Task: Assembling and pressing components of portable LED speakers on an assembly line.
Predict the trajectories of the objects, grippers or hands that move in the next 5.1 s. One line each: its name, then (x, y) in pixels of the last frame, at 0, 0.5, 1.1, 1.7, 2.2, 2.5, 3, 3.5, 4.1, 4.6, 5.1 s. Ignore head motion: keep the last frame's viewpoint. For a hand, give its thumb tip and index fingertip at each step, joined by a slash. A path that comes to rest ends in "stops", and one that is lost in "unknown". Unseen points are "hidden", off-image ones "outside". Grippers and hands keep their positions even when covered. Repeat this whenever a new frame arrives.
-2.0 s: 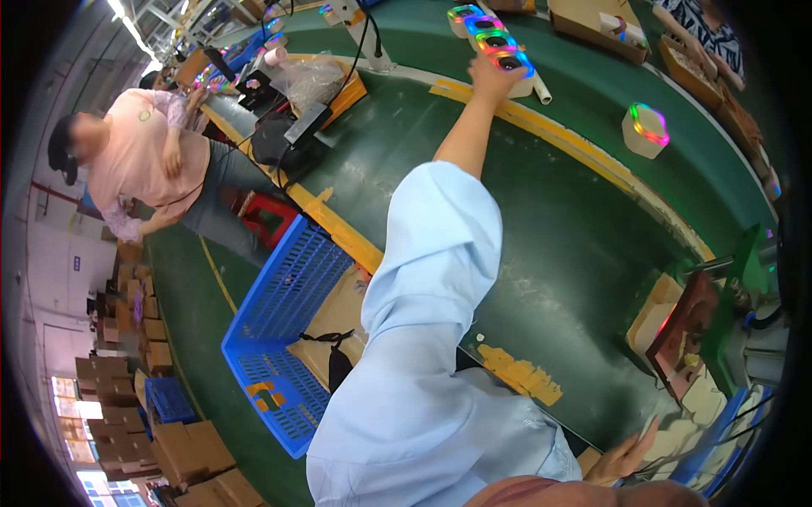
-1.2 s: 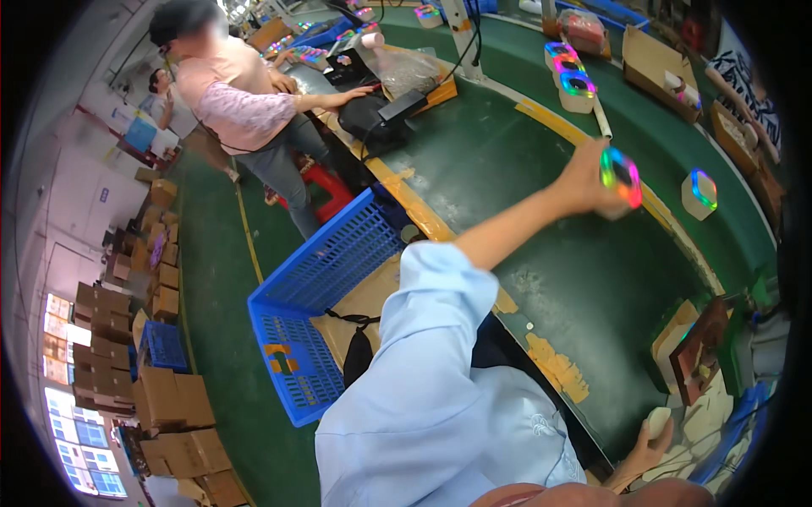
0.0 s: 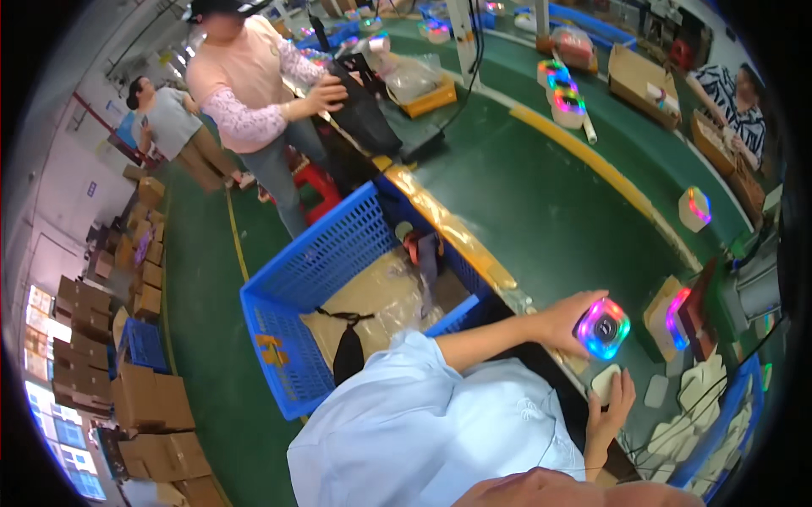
LED cube speaker: (670, 318) (670, 318) (670, 318) (670, 318) (670, 318) (664, 321) (605, 252) (762, 317) stops
LED cube speaker: (601, 328) (591, 328) (592, 334) (592, 331) (592, 349) (661, 387) (661, 332) (666, 325) stops
LED cube speaker: (568, 108) (568, 108) (568, 108) (568, 108) (568, 108) (568, 108) (568, 108) (568, 108) (580, 112) (598, 328) (594, 327)
cream square grille cover: (606, 384) (618, 355) (596, 330) (599, 330) (598, 350) (671, 389) hidden hidden hidden hidden hidden
cream square grille cover: hidden hidden hidden hidden hidden hidden hidden hidden (636, 388) (613, 383) (597, 326)
left hand: (588, 360)/(605, 292) (573, 350)/(604, 295) (576, 358)/(608, 305) (594, 329)/(602, 299) (592, 345)/(606, 307) (666, 340)/(686, 291) (604, 271)/(610, 225) (616, 128)/(599, 96) (583, 127)/(592, 106) (581, 349)/(611, 295) (575, 355)/(601, 297)
right hand: (596, 399)/(618, 378) (603, 362)/(630, 342) (571, 364)/(606, 323) (574, 364)/(620, 323) (579, 380)/(626, 345) (635, 403)/(674, 388) (661, 339)/(693, 322) (651, 424)/(659, 417) (618, 386)/(647, 384) (588, 389)/(628, 374) (571, 350)/(606, 315)

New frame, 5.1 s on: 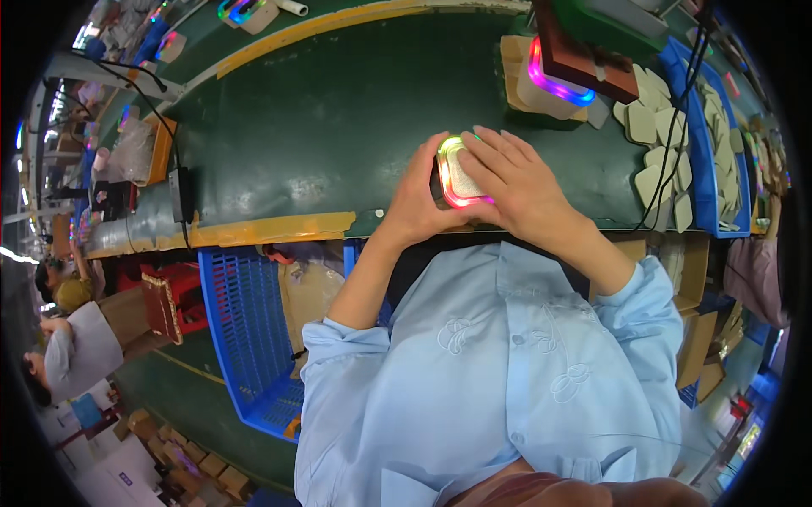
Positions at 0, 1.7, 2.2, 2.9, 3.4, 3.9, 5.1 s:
LED cube speaker: (553, 84) outside outside stops
LED cube speaker: (467, 172) hidden hidden (547, 86) (547, 86) (547, 86) (518, 85)
LED cube speaker: (251, 11) (251, 11) (251, 11) (260, 18) (285, 4) (488, 183) (626, 126)
cream square grille cover: hidden hidden (584, 146) (591, 176) (589, 175) (521, 184) (624, 109)
left hand: (478, 212)/(445, 136) (369, 4)/outside (415, 37)/(414, 16) (271, 19)/(232, 39) (302, 19)/outside (475, 223)/(460, 140) (542, 125)/(515, 52)
right hand: (469, 216)/(465, 153) (573, 121)/(575, 103) (578, 159)/(592, 141) (588, 188)/(599, 161) (582, 188)/(597, 164) (518, 211)/(529, 169) (593, 152)/(611, 125)

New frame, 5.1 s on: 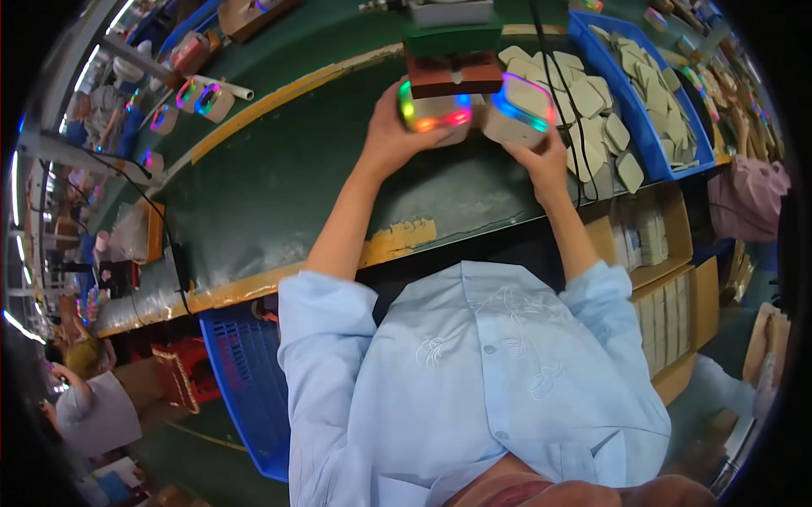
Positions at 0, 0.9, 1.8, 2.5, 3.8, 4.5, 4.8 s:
LED cube speaker: (435, 112) (331, 34) (331, 34) (331, 34) (331, 34) outside outside
LED cube speaker: (519, 110) hidden (451, 112) (451, 112) (350, 134) (340, 6) (340, 6)
LED cube speaker: (214, 101) (214, 101) (358, 196) (418, 199) (461, 114) (440, 112) (440, 112)
cream square grille cover: hidden (552, 121) (510, 143) (420, 195) hidden hidden hidden
left hand: (448, 140)/(414, 84) (258, 72)/(221, 70) (367, 224)/(340, 167) (439, 237)/(406, 170) (366, 155)/(332, 119) (418, 28)/(403, 7) (258, 58)/(241, 50)
right hand: (507, 147)/(522, 116) (552, 127)/(557, 100) (516, 162)/(526, 130) (442, 220)/(424, 180) (477, 132)/(481, 93) (536, 164)/(534, 151) (542, 151)/(542, 136)

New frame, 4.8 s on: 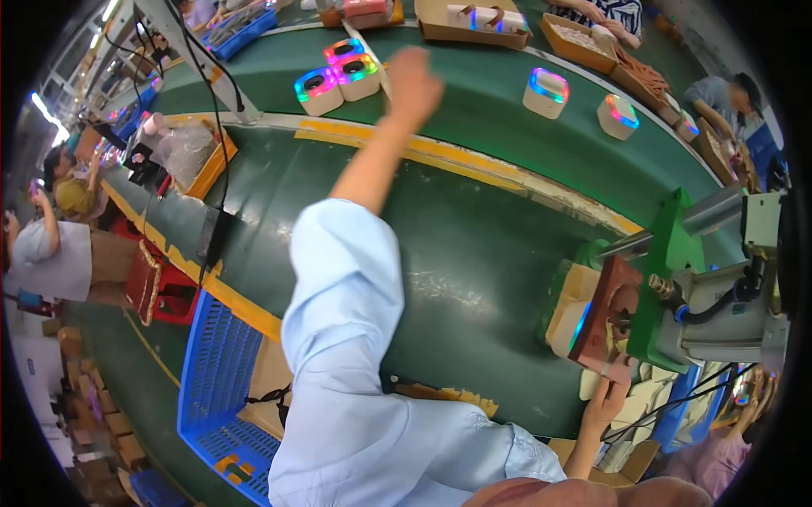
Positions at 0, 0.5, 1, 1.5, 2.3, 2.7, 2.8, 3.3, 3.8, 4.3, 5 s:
LED cube speaker: (572, 327) (572, 327) (572, 327) (572, 327) (572, 327) (550, 301) (502, 293) (511, 134) (554, 120) stops
LED cube speaker: (318, 90) (307, 90) (485, 393) (469, 391) (538, 417) (617, 357) (600, 343) (595, 332) (590, 321) (586, 310) (586, 310)
LED cube speaker: (357, 76) (357, 76) (357, 76) (357, 76) (357, 76) (357, 76) (357, 76) (357, 76) (369, 86) (365, 94) (445, 318)
cream square grille cover: hidden (577, 375) (518, 425) (472, 384) (544, 410) (627, 346) hidden hidden hidden hidden hidden
cream square grille cover: hidden hidden hidden hidden hidden hidden hidden hidden hidden (575, 382) (530, 419)
left hand: (439, 80)/(430, 57) (311, 100)/(309, 74) (454, 391)/(503, 344) (454, 405)/(467, 334) (493, 408)/(511, 341) (546, 354)/(557, 280) (508, 354)/(512, 280) (528, 166)/(505, 123) (401, 103)/(370, 76) (393, 94)/(349, 74) (442, 326)/(437, 253)
right hand: (604, 379)/(614, 365) (564, 389)/(587, 374) (500, 441)/(525, 422) (466, 407)/(473, 384) (511, 442)/(559, 397) (592, 372)/(627, 349) (586, 359)/(622, 327) (621, 354)/(641, 329) (633, 361)/(647, 350) (566, 389)/(580, 369) (519, 430)/(541, 412)

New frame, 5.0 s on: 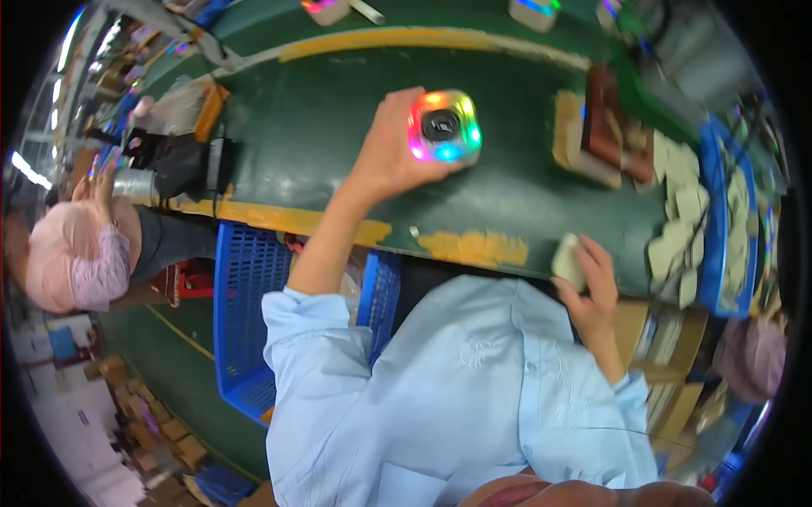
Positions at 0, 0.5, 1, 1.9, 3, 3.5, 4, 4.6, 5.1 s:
LED cube speaker: (586, 137) (586, 137) (586, 137) (470, 76) (721, 104) stops
LED cube speaker: (444, 128) (502, 230) (544, 249) (590, 139) (590, 139) (590, 139) (590, 139) (592, 142) (503, 123)
LED cube speaker: (326, 9) (326, 9) (326, 9) (326, 9) (517, 192) (512, 209) (514, 212) (638, 234) (610, 170)
cream square grille cover: (570, 261) (503, 224) (540, 241) hidden hidden hidden hidden hidden hidden
cream square grille cover: hidden hidden hidden hidden (619, 239) (528, 214) (515, 208) (646, 222) hidden
left hand: (450, 160)/(427, 91) (499, 261)/(494, 184) (524, 275)/(521, 192) (485, 93)/(463, 53) (516, 229)/(534, 165) (504, 245)/(503, 168) (512, 250)/(508, 171) (578, 171)/(558, 94) (482, 138)/(446, 85)
right hand: (562, 279)/(578, 248) (500, 260)/(501, 218) (531, 282)/(565, 221) (641, 195)/(663, 171) (611, 240)/(626, 216) (529, 239)/(542, 201) (503, 253)/(515, 199) (611, 252)/(637, 226) (594, 181)/(617, 130)

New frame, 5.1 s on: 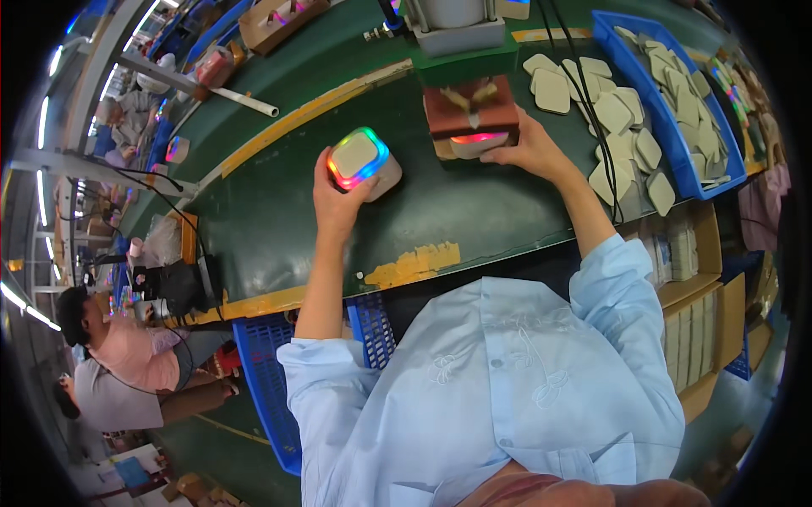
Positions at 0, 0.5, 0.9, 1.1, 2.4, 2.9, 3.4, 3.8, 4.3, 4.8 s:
LED cube speaker: (363, 164) (443, 59) outside stops
cream square grille cover: hidden hidden hidden hidden (626, 141) (510, 218) (491, 212) (502, 208) stops
left hand: (375, 177)/(333, 148) (331, 89)/(313, 80) (366, 108)/(348, 91) (378, 149)/(360, 128) (561, 220)/(575, 195) (476, 249)/(481, 228) (127, 133)/(55, 123) (91, 275)/(47, 261) (264, 293)/(215, 248) (388, 211)/(382, 202)
right hand: (489, 157)/(489, 96) (512, 106)/(528, 72) (537, 196)/(545, 159) (650, 213)/(661, 195) (617, 157)/(626, 138) (496, 247)/(510, 208) (490, 233)/(500, 198) (495, 228)/(506, 196) (481, 236)/(493, 202) (485, 235)/(499, 201)

